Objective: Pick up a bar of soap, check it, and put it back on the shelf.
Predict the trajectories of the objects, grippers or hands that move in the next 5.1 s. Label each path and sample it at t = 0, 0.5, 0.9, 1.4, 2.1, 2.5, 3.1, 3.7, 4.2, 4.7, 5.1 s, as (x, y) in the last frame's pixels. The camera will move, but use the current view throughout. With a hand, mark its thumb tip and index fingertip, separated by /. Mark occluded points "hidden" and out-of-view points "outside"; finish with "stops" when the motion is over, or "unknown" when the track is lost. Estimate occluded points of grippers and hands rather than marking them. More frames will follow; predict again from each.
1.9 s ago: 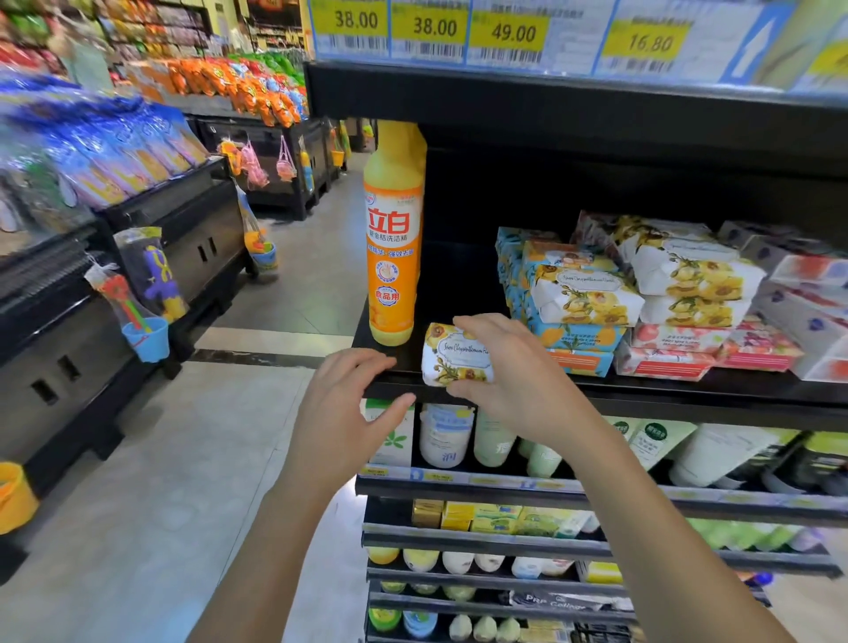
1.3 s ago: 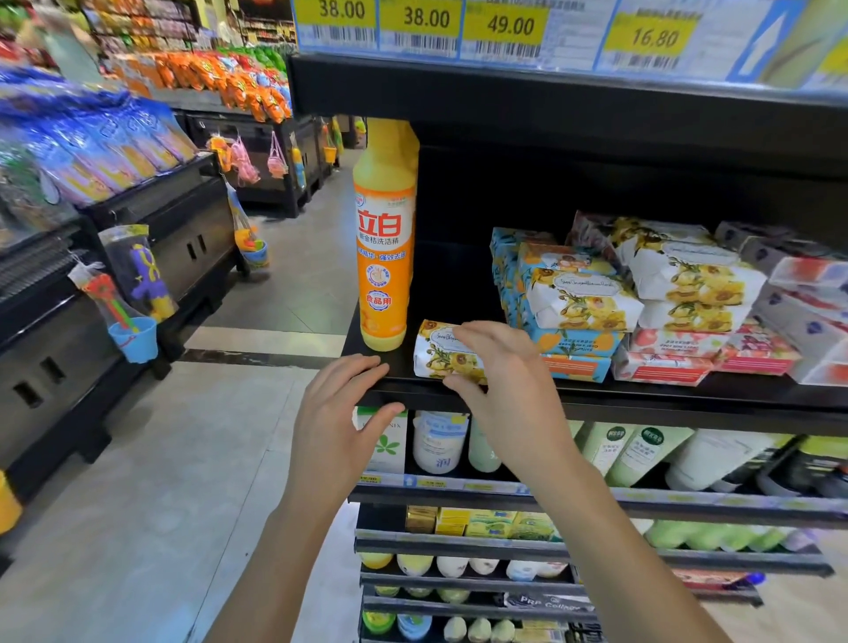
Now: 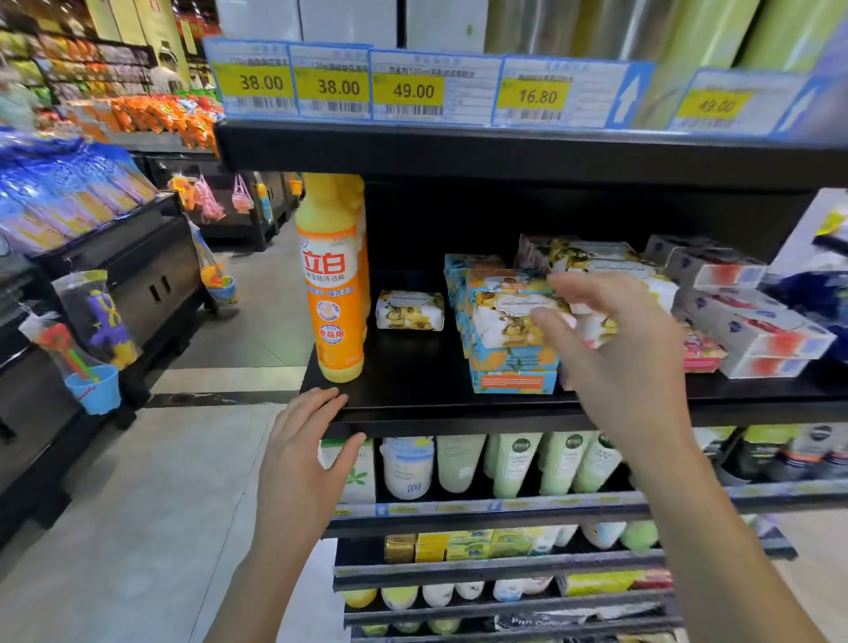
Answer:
white soap bar with yellow flowers: (636, 281) (617, 290) (635, 299) (633, 306) (419, 368) (407, 374) (399, 338) (409, 330) stops
white soap bar with yellow flowers: (517, 321) (517, 321) (530, 320) (519, 328) (341, 434) (328, 437) (336, 435) (370, 434) (407, 393) (403, 386) (402, 368)
left hand: (356, 442)/(342, 403) (440, 434)/(431, 385) (544, 343)/(498, 262) (517, 351)/(491, 293) (335, 472)/(314, 410) (323, 475)/(298, 414) (328, 474)/(307, 410) (366, 475)/(351, 402) (362, 444)/(345, 382) (348, 443)/(343, 407) (348, 441)/(343, 405)
right hand: (541, 311)/(552, 281) (599, 314)/(639, 255) (611, 322)/(672, 253) (607, 338)/(664, 264) (394, 397)/(439, 322) (386, 393)/(428, 338) (433, 350)/(416, 331) (372, 473)/(380, 386) (414, 415)/(416, 366) (416, 408)/(417, 376) (415, 385)/(417, 358)

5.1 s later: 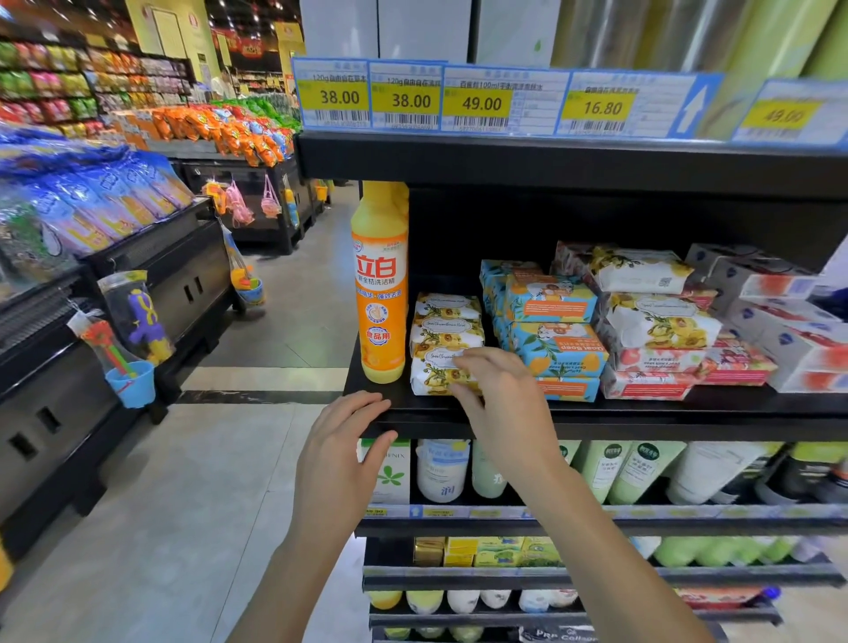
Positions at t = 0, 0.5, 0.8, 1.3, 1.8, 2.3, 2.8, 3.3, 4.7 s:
white soap bar with yellow flowers: (445, 371) (480, 363) stops
white soap bar with yellow flowers: (660, 322) (660, 322) (666, 320) (698, 323) (736, 324) (700, 298) (510, 263) (443, 280) (444, 284)
white soap bar with yellow flowers: (639, 270) (639, 270) (639, 270) (639, 267) (629, 266) (559, 286) (439, 362) (420, 374) (468, 320)
left hand: (389, 441)/(384, 406) (389, 442)/(382, 406) (434, 405)/(438, 376) (657, 279)/(616, 211) (651, 282)/(611, 237) (574, 318)/(534, 258) (446, 402)/(413, 331) (422, 406)/(391, 336) (431, 407)/(393, 341)
right hand: (456, 388)/(457, 362) (628, 328)/(680, 289) (652, 334)/(687, 288) (691, 347)/(715, 283) (726, 353)/(752, 292) (700, 326)/(717, 276) (503, 276)/(523, 232) (438, 292)/(462, 256) (474, 349)/(470, 307)

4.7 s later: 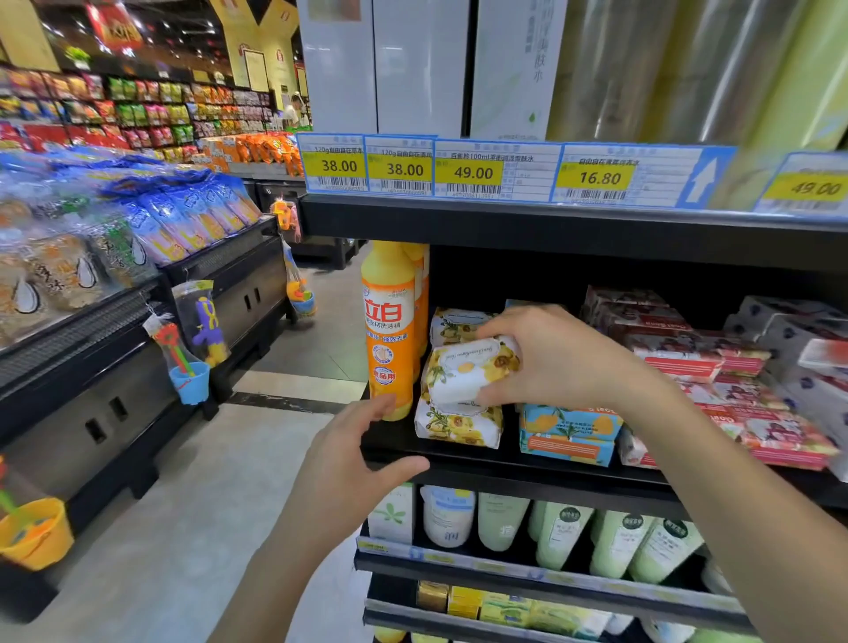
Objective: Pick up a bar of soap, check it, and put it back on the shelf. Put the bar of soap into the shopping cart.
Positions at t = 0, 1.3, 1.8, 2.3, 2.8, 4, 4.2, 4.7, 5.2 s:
blue and orange Goat Soap bar: hidden (561, 342) (619, 370) (592, 426) (591, 450) (595, 450) (615, 458) (690, 503) outside
left hand: (426, 457)/(397, 384) (418, 473)/(409, 430) (551, 433)/(525, 373) (584, 448)/(561, 397) (600, 476)/(570, 419) (588, 461)/(581, 434) (577, 445)/(587, 440) (705, 537)/(678, 506) outside
right hand: (472, 403)/(476, 357) (562, 374)/(570, 310) (626, 416)/(645, 333) (633, 481)/(650, 377) (676, 474)/(666, 422) (665, 471)/(642, 421) (698, 467)/(670, 438) (764, 526)/(737, 504) outside

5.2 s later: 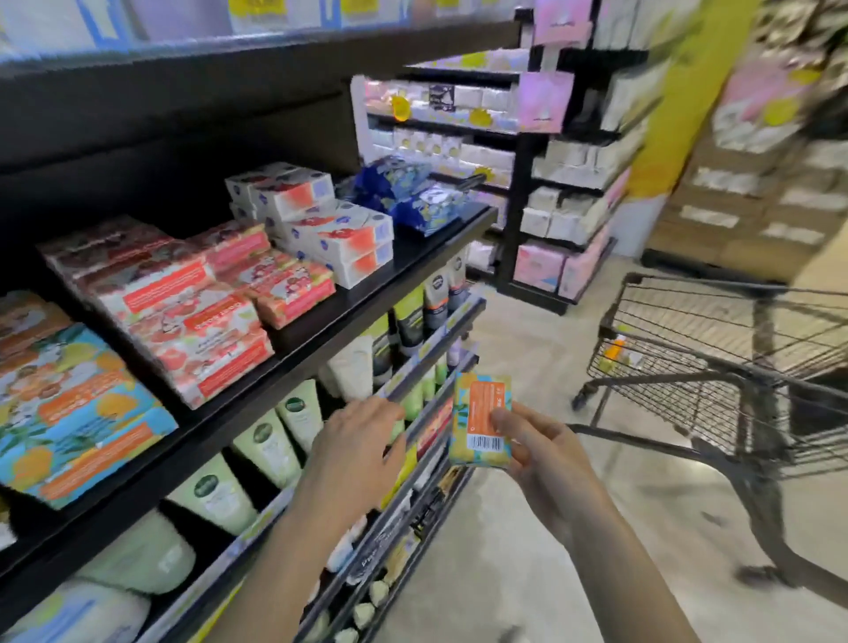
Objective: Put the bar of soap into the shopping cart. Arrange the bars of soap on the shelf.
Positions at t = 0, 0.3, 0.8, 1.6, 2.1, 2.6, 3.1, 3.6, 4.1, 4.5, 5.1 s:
blue and orange Goat Soap bar: (481, 419) (632, 412) (736, 359) (690, 315) (664, 361) (658, 376) hidden hidden hidden hidden hidden
left hand: (408, 429)/(408, 419) (549, 402)/(543, 403) (652, 337)/(648, 339) (638, 289)/(631, 283) (629, 304)/(618, 305) (627, 308)/(619, 307) (625, 284)/(618, 283) (630, 311)/(620, 320) (670, 522)/(649, 518) outside outside
right hand: (499, 417)/(486, 413) (650, 410)/(638, 406) (746, 358)/(739, 354) (694, 313)/(694, 318) (667, 358)/(669, 365) (662, 374)/(666, 381) (682, 302)/(673, 302) (642, 301)/(627, 293) (626, 445)/(618, 447) (559, 539)/(550, 548) outside

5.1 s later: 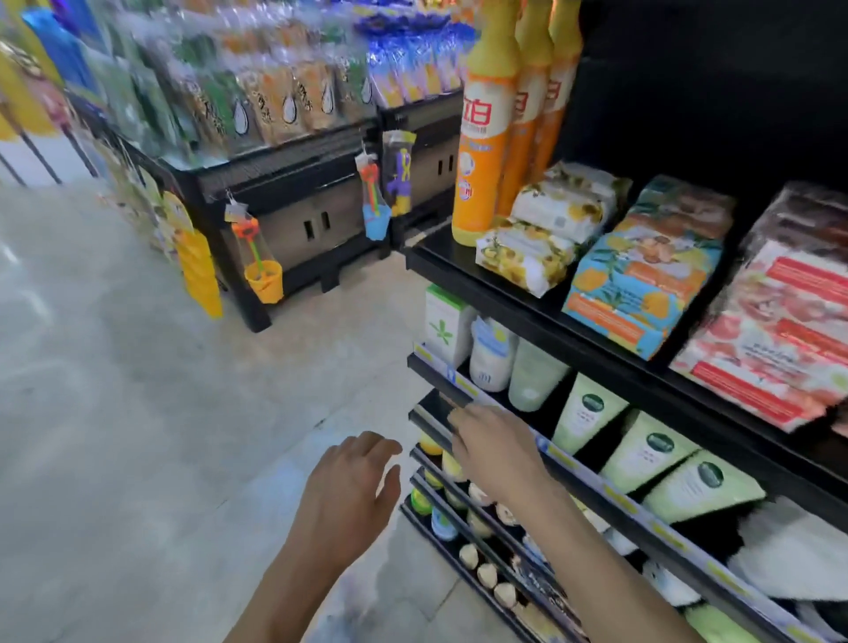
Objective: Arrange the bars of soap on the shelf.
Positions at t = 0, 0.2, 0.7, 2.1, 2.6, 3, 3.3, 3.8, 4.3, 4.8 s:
blue and orange Goat Soap bar: (629, 278) (629, 278) (629, 278) (609, 290) (614, 302) (617, 325) (621, 325) (616, 333) (616, 337) (629, 342)
left hand: (389, 471)/(399, 451) (392, 377)/(405, 364) (455, 287)/(462, 269) (571, 256)/(579, 236) (577, 268)/(590, 248) (578, 293)/(597, 270) (571, 270)/(588, 288) (570, 300)/(596, 302) (568, 305)/(595, 285) (564, 279)/(605, 302)
right hand: (460, 428)/(459, 432) (440, 377)/(442, 374) (528, 246)/(551, 224) (555, 294)/(628, 226) (630, 300)/(673, 278) (636, 312)/(681, 302) (625, 335)/(697, 298) (619, 352)/(685, 321) (644, 347)/(659, 331) (625, 364)/(705, 315)

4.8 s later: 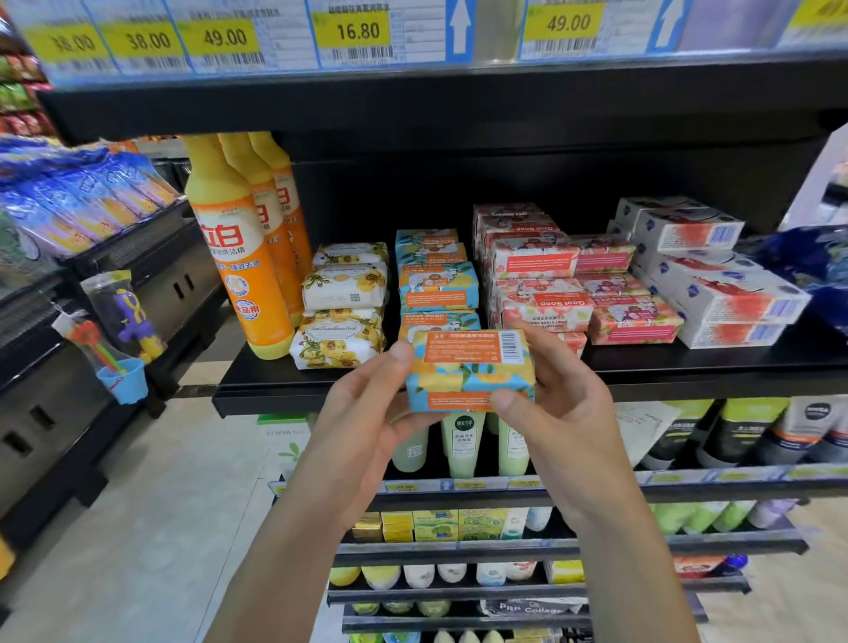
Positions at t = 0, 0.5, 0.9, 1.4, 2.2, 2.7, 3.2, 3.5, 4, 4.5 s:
blue and orange Goat Soap bar: (470, 369) (466, 370) (474, 379) (476, 374) (470, 382) (474, 380) (486, 371) (507, 357) (553, 275) (550, 278)
left hand: (406, 352)/(439, 350) (433, 373)/(431, 352) (444, 385)/(437, 355) (430, 367)/(448, 358) (442, 379)/(436, 359) (429, 350)/(439, 348) (447, 369)/(449, 348) (469, 357)/(457, 327) (390, 368)/(377, 324) (375, 360)/(363, 326)
right hand: (490, 391)/(506, 323) (493, 372)/(502, 327) (509, 375)/(499, 353) (507, 383)/(506, 341) (501, 370)/(485, 365) (496, 407)/(507, 348) (495, 415)/(525, 321) (495, 396)/(517, 312) (543, 309)/(567, 237) (534, 299)/(547, 249)

